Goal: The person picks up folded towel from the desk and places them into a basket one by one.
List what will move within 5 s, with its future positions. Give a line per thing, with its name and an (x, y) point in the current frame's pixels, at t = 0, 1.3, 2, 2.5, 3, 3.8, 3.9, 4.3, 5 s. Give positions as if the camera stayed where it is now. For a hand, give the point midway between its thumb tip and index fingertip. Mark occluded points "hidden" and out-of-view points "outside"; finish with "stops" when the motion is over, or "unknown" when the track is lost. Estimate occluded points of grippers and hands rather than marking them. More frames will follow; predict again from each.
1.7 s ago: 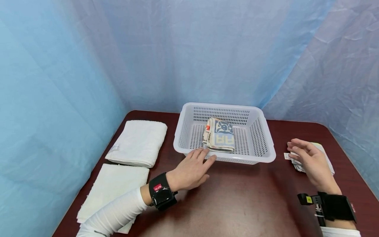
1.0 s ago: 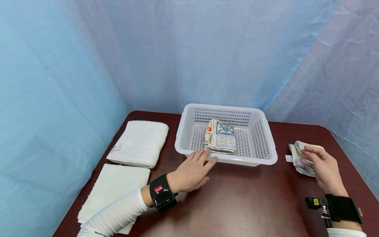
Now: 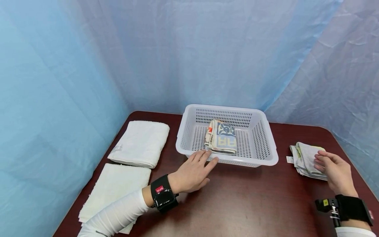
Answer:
folded gray towel with yellow edge: (310, 161) (312, 161) (312, 162) (312, 164) (313, 167) (309, 171) (309, 172) (307, 174) (304, 178)
right hand: (317, 154) (323, 161) (326, 163) (324, 167) (325, 171) (323, 177) (321, 177) (318, 180) (314, 183)

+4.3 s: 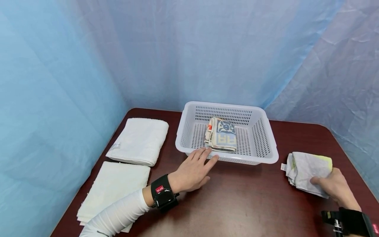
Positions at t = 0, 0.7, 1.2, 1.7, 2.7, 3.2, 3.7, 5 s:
folded gray towel with yellow edge: (309, 174) (306, 178) (303, 181) (297, 186) (292, 188) (290, 189) (286, 189) (274, 191)
right hand: (317, 178) (312, 181) (310, 184) (305, 188) (303, 189) (301, 189) (297, 189) (286, 188)

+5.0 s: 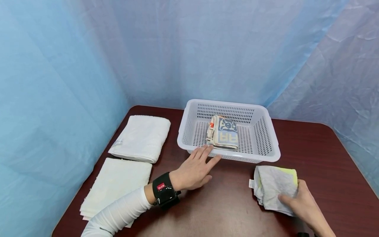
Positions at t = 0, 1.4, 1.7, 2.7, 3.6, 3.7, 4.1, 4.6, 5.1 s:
folded gray towel with yellow edge: (275, 189) (259, 191) (256, 191) (246, 194) (238, 196) (236, 195) (234, 195) (235, 194) (233, 189)
left hand: (217, 166) (218, 169) (218, 171) (219, 174) (225, 177) (225, 177) (223, 180) (221, 183) (223, 171)
right hand: (287, 187) (271, 188) (267, 190) (257, 191) (247, 192) (246, 192) (243, 191) (243, 191) (242, 185)

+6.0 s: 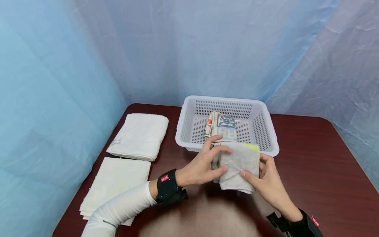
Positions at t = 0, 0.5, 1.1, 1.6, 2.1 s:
folded gray towel with yellow edge: (237, 167) (236, 163) (237, 153) (237, 145) hidden
left hand: (229, 161) (228, 155) (227, 145) (228, 137) unknown
right hand: (249, 163) (247, 163) (249, 153) (248, 145) unknown

